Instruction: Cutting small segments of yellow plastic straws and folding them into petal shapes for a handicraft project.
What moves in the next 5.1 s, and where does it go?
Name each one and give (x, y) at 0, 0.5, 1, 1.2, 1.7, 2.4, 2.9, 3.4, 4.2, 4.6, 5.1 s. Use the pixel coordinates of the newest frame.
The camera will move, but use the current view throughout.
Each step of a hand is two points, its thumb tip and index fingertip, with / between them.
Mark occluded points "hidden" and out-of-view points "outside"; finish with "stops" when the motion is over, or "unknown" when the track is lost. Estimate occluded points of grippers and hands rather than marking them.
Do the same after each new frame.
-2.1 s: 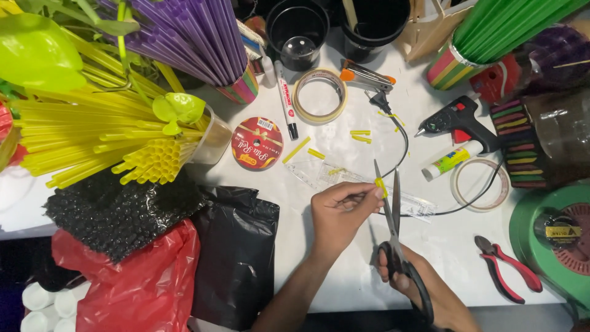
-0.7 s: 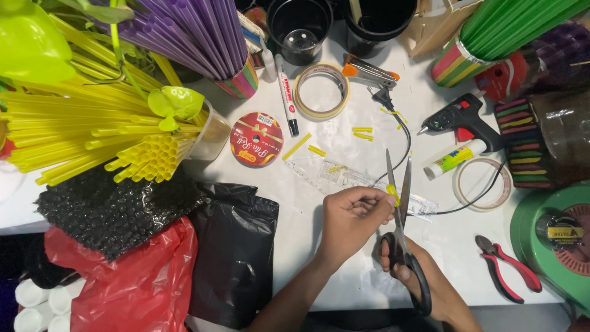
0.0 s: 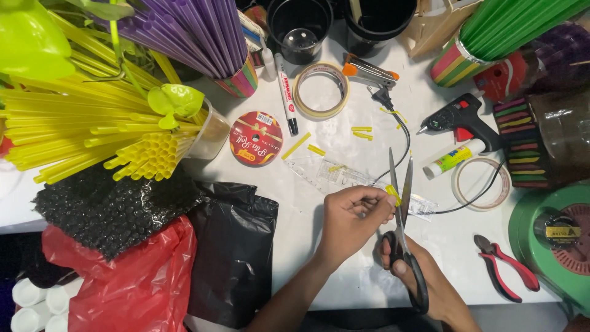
short yellow straw piece: (393, 194) (392, 194) (391, 195) (391, 195) (391, 195) (391, 197) (392, 197) (393, 203) (393, 205) (393, 208) (393, 212)
left hand: (393, 200)/(391, 203) (391, 199)/(391, 204) (392, 199)/(390, 205) (390, 200)/(389, 204) (389, 200)/(388, 205) (388, 202)/(387, 207) (389, 199)/(389, 202) (388, 204)/(388, 208) (388, 204)/(387, 211) stops
right hand: (394, 259)/(386, 261) (393, 254)/(388, 260) (394, 255)/(391, 261) (395, 256)/(391, 261) (396, 257)/(394, 263) (399, 259)/(399, 267) (401, 260)/(398, 265) (400, 262)/(397, 266) (400, 262)/(401, 269) stops

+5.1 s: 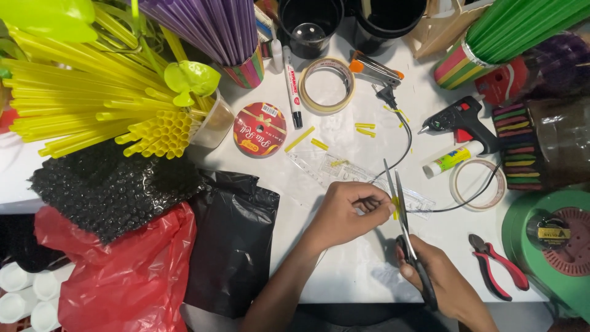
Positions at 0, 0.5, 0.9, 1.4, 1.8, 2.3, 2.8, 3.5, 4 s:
black-handled scissors: (406, 235) (406, 236) (407, 236) (406, 236) (407, 235) (408, 236) (408, 236) (478, 229) (444, 192)
short yellow straw piece: (395, 208) (395, 212) (395, 213) (394, 216) (394, 216) (394, 218) (395, 220) (389, 213) (390, 233)
left hand: (390, 207)/(391, 211) (389, 210)/(392, 215) (388, 211)/(391, 216) (390, 212)/(391, 217) (391, 213)/(391, 220) (389, 216)/(389, 222) (390, 218)/(391, 222) (385, 211)/(381, 216) (385, 231)/(389, 233)
right hand: (401, 263)/(401, 266) (404, 263)/(404, 268) (403, 265)/(405, 267) (404, 264)/(407, 268) (405, 264)/(407, 267) (405, 264)/(408, 268) (407, 265)/(409, 269) (445, 266)/(443, 262) (399, 222)/(417, 217)

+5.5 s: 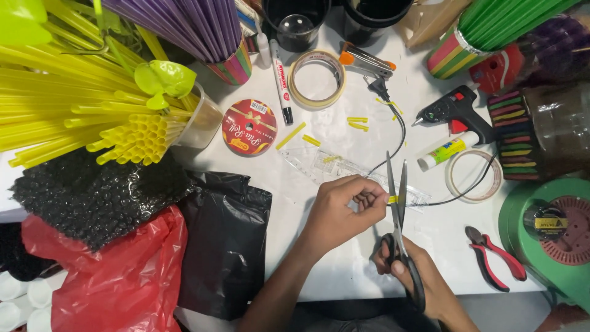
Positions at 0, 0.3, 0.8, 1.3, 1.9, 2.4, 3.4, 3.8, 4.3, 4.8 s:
black-handled scissors: (398, 235) (398, 234) (397, 234) (397, 234) (397, 233) (396, 233) (415, 229) (412, 207) (375, 214) (375, 212)
short yellow straw piece: (391, 199) (391, 200) (391, 200) (391, 200) (390, 199) (390, 198) (376, 179) (361, 162) (370, 166) (393, 185)
left hand: (381, 199)/(382, 200) (381, 200)/(381, 200) (382, 200)/(382, 201) (381, 200)/(382, 202) (381, 200)/(382, 201) (380, 200)/(382, 200) (369, 179)/(369, 183) (354, 163)/(356, 168) (364, 169)/(365, 170) (381, 180)/(388, 175)
right hand: (394, 261)/(386, 262) (392, 260)/(385, 260) (391, 259)/(384, 259) (390, 256)/(386, 260) (390, 255)/(386, 260) (389, 255)/(386, 261) (398, 256)/(405, 242) (404, 238)/(438, 221) (403, 229)/(407, 201) (396, 188)/(398, 178)

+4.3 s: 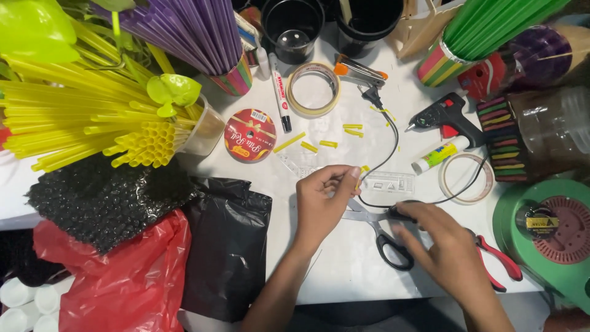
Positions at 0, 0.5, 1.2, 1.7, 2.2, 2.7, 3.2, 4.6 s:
short yellow straw piece: (362, 171) (384, 188) (417, 210) (413, 212) (411, 213) (410, 188) (355, 148) (364, 149)
left hand: (357, 173)/(358, 175) (373, 183)/(379, 178) (338, 175)/(343, 174) (348, 165)/(348, 169) (373, 111)/(376, 115) (372, 137)/(373, 125) (358, 148)/(356, 138) (358, 151)/(365, 139)
right hand: (396, 231)/(399, 204) (388, 191)/(389, 181) (424, 218)/(429, 210) (421, 221)/(425, 213) (419, 223)/(424, 218) (414, 194)/(418, 186) (363, 153)/(363, 144) (372, 152)/(374, 148)

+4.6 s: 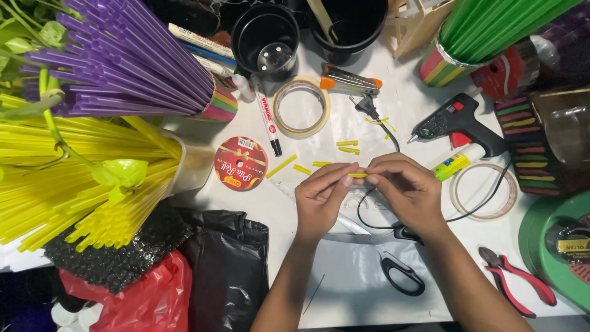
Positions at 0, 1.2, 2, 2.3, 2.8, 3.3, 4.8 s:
short yellow straw piece: (358, 175) (355, 178) (360, 175) (360, 176) (356, 173) (367, 162) (346, 147)
short yellow straw piece: (322, 164) (322, 164) (322, 164) (322, 164) (322, 164) hidden (345, 176)
left hand: (351, 178)/(357, 165) (357, 180)/(358, 175) (354, 177)/(356, 173) (354, 176)/(356, 172) (353, 178)/(351, 165) (321, 166)/(321, 154) (348, 178)/(348, 167)
right hand: (367, 177)/(369, 172) (366, 179)/(368, 170) (363, 176)/(364, 171) (361, 178)/(363, 172) (362, 178)/(363, 173) (371, 167)/(375, 161) (357, 172)/(351, 165)

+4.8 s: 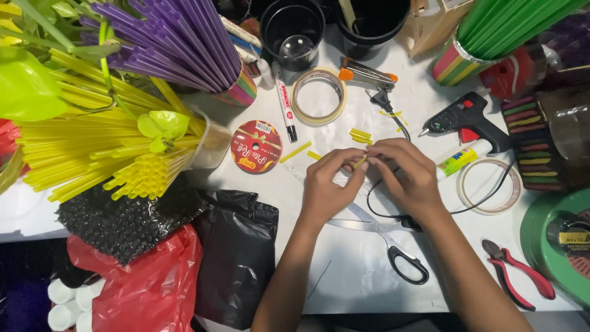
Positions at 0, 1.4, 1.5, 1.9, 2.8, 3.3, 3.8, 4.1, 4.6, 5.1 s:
short yellow straw piece: (360, 162) (364, 156) (364, 157) (370, 158) (362, 157) (362, 155) (362, 155) (363, 155) (377, 161) (381, 164)
left hand: (362, 165)/(364, 153) (362, 166)/(361, 153) (363, 168)/(360, 153) (362, 160)/(367, 154) (356, 162)/(357, 162) (353, 161)/(356, 163) (353, 161)/(356, 162) (355, 161)/(357, 162) (367, 164)/(368, 164) (371, 164)/(372, 163)
right hand: (371, 158)/(367, 151) (370, 161)/(367, 154) (371, 158)/(366, 154) (380, 161)/(373, 155) (401, 150)/(389, 146) (461, 126)/(480, 124) (534, 129)/(551, 115) (551, 138)/(573, 120) (374, 169)/(377, 157) (376, 162)/(374, 162)

